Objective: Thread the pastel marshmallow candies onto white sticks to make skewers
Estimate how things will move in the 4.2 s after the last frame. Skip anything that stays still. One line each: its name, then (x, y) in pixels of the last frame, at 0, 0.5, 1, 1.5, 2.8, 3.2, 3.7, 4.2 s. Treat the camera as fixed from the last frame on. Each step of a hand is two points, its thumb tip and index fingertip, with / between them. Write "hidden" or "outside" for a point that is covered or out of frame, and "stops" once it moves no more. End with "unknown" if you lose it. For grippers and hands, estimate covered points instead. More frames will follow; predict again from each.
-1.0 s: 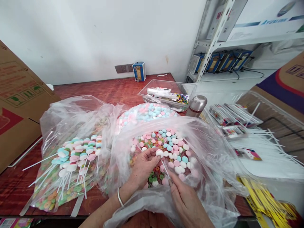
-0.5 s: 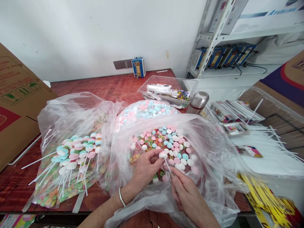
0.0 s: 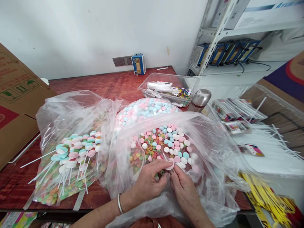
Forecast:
white and pink marshmallow: (170, 166) (169, 161) (164, 159) (165, 159) (167, 161) (167, 159) (170, 161) (169, 166)
green gummy ring: hidden hidden (156, 144) (159, 148) (155, 144) (160, 148) hidden hidden
left hand: (165, 174)/(174, 165) (154, 149)/(155, 150) (157, 147)/(155, 146) (161, 151)/(157, 150) (157, 145)/(157, 141) (161, 149)/(159, 146) (160, 148)/(156, 148) (158, 147)/(155, 146)
right hand: (170, 170)/(166, 173) (172, 169)/(173, 178) (168, 166)/(171, 178) (170, 166)/(173, 177) (172, 167)/(176, 179) (171, 165)/(172, 176) (173, 167)/(178, 179) (175, 172)/(175, 181)

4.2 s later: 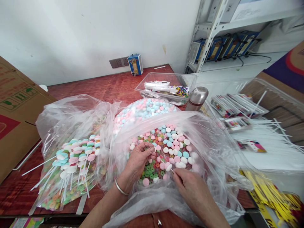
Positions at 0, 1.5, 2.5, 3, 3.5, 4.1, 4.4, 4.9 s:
white skewer stick: (169, 167) hidden (166, 163) (170, 164) (172, 167) (186, 162) stops
white and pink marshmallow: (169, 167) hidden (165, 161) (166, 159) (171, 165) (186, 161) stops
green gummy ring: hidden hidden hidden hidden (169, 162) (185, 157) stops
left hand: (156, 148)/(154, 147) (168, 166)/(170, 148) (158, 150)/(157, 148) (163, 152)/(162, 146) (171, 160)/(169, 160) (159, 146)/(160, 148) (164, 147)/(166, 149) (166, 156)/(170, 154)
right hand: (175, 172)/(175, 182) (169, 168)/(167, 175) (169, 167)/(172, 178) (171, 169)/(166, 166) (171, 169)/(167, 170) (187, 163)/(181, 169) stops

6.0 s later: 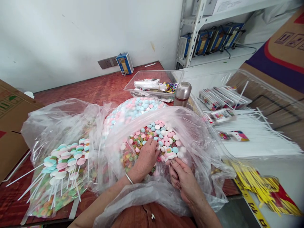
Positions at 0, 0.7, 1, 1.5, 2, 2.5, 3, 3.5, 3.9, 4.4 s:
white skewer stick: (171, 157) (169, 153) (167, 151) (163, 159) (162, 159) (159, 157) (161, 158) (153, 164) (151, 164) (150, 165)
white and pink marshmallow: (171, 156) (168, 145) (165, 143) (164, 161) (162, 158) (159, 156) (160, 157) (152, 163) (151, 163) (149, 163)
green gummy ring: (170, 153) (167, 141) (165, 141) (162, 157) (160, 154) (159, 154) (158, 153) (150, 160) (148, 160) (146, 161)
white and pink marshmallow: hidden (160, 150) (157, 148) (154, 143) (156, 145) (155, 148) (155, 149) (146, 157) (144, 157) (143, 157)
clear plastic bag of candies: (159, 155) (159, 155) (159, 155) (159, 155) (159, 155) (159, 155) (154, 161) (155, 158) stops
left hand: (157, 149)/(159, 149) (163, 153)/(161, 147) (161, 150)/(159, 145) (156, 146)/(155, 139) (157, 148)/(157, 143) (150, 151)/(155, 143) (115, 146)/(116, 147) (136, 151)/(138, 152) (137, 155)/(139, 152) (136, 157)/(141, 154)
right hand: (170, 159)/(168, 164) (162, 152)/(164, 154) (164, 152)/(164, 158) (165, 166)/(165, 176) (161, 163)/(160, 171) (159, 157)/(156, 162) (163, 162)/(162, 168) (157, 167)/(157, 175) (155, 167)/(155, 172) (154, 168)/(153, 172)

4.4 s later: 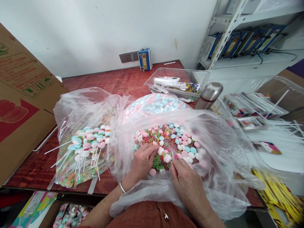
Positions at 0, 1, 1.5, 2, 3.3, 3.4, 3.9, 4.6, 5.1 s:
white skewer stick: (168, 160) (175, 163) (174, 161) (173, 160) (191, 147) (193, 147) stops
white and pink marshmallow: (167, 158) (175, 162) (174, 160) (173, 158) (191, 146) (193, 147) (195, 147) (193, 148) (193, 149)
green gummy ring: (164, 155) (172, 159) (171, 156) (171, 154) (189, 142) (191, 143) stops
white and pink marshmallow: (161, 151) (168, 154) (168, 152) (168, 150) (187, 138) (189, 139) stops
green gummy ring: (158, 148) (162, 149) hidden hidden (185, 134) (186, 135) stops
left hand: (156, 149)/(160, 148) (161, 148)/(161, 148) (166, 144)/(165, 144) (165, 140)/(172, 147) (175, 132)/(181, 125) (176, 132)/(182, 125) (176, 130)/(179, 129) (176, 129)/(181, 130) (176, 137)/(180, 137)
right hand: (173, 163)/(170, 167) (180, 168)/(176, 173) unknown

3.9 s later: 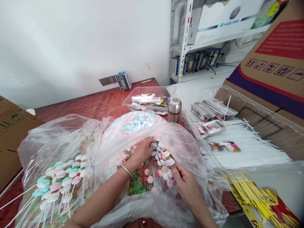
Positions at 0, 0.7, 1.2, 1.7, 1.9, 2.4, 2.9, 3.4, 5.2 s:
white skewer stick: (170, 162) (170, 163) (170, 164) (169, 159) (167, 165) (163, 178) (161, 180) (161, 178) hidden
white and pink marshmallow: (170, 161) (169, 162) (169, 163) (168, 157) (167, 162) (163, 177) (161, 179) (160, 176) hidden
green gummy ring: (168, 158) (167, 158) (167, 159) (167, 152) (165, 158) (160, 172) (158, 174) (158, 171) hidden
white and pink marshmallow: (166, 154) (166, 154) (166, 155) (166, 147) (164, 152) (158, 166) (155, 169) (155, 167) hidden
green gummy ring: (163, 150) (163, 150) (163, 151) (165, 141) (162, 147) (155, 161) (153, 163) (153, 161) hidden
blue and white marshmallow: hidden hidden hidden (161, 161) (161, 165) (149, 155) (148, 155) (151, 157) (142, 154)
left hand: (154, 146)/(157, 144) (153, 145)/(158, 145) (155, 153)/(158, 152) (163, 164)/(162, 154) (162, 169)/(163, 159) (150, 157)/(149, 152) (151, 159)/(149, 152) (152, 160)/(152, 154) unknown
right hand: (172, 166)/(167, 171) (171, 167)/(167, 172) (171, 167)/(167, 172) (161, 164)/(160, 154) unknown

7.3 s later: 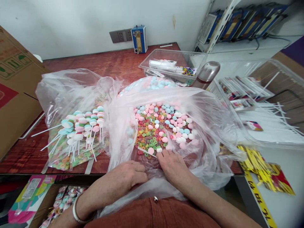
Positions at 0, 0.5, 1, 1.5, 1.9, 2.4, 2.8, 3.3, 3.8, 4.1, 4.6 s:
white skewer stick: hidden (165, 135) (165, 141) (167, 142) (190, 140) (187, 142) (185, 142) (187, 141) (168, 119) (177, 126) (180, 124)
white marshmallow: hidden hidden hidden hidden hidden hidden hidden hidden (153, 113) (161, 120) (169, 127)
left hand: (149, 185)/(142, 193) (153, 141)/(157, 140) (161, 137)/(162, 137) (165, 137)/(167, 137) (154, 123)/(161, 123) (156, 125)/(159, 126) (153, 117)/(153, 117) (168, 117)/(173, 115) (157, 114)/(156, 112) (164, 119)/(165, 117) (173, 126)/(173, 121)
right hand: (165, 161)/(160, 161) (170, 141)/(166, 149) (172, 149)/(163, 144) (173, 149)/(165, 146) (190, 144)/(183, 144) (187, 144)/(181, 145) (185, 144)/(180, 144) (188, 144)/(181, 146) (174, 126)/(171, 125) (170, 126)/(167, 129) (172, 125)/(171, 127)

